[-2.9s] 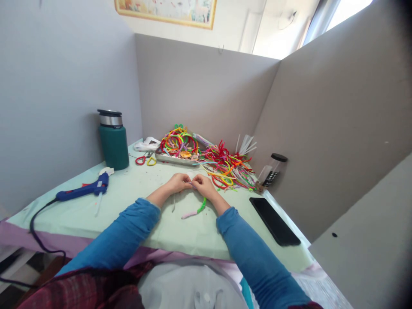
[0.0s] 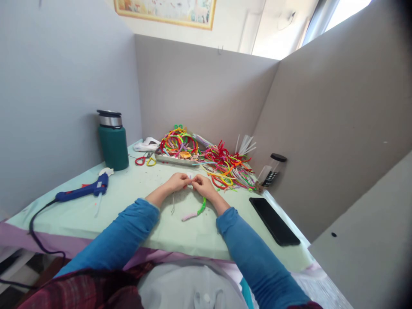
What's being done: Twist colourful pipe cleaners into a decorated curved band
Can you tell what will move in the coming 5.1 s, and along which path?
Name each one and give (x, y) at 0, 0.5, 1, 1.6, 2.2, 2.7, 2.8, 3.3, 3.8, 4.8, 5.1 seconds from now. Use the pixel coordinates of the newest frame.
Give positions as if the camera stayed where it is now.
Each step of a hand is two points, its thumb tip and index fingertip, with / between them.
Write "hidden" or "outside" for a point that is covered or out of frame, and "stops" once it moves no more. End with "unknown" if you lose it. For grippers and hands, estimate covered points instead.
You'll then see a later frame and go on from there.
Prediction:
left hand: (194, 180)/(188, 186) (193, 180)/(188, 185) (191, 180)/(187, 186) (192, 179)/(188, 185) (193, 179)/(191, 180) (192, 179)/(192, 178) (192, 179)/(193, 178) (192, 182)/(193, 182) (193, 182)/(194, 181) (192, 182)/(191, 185) (193, 182)/(190, 185)

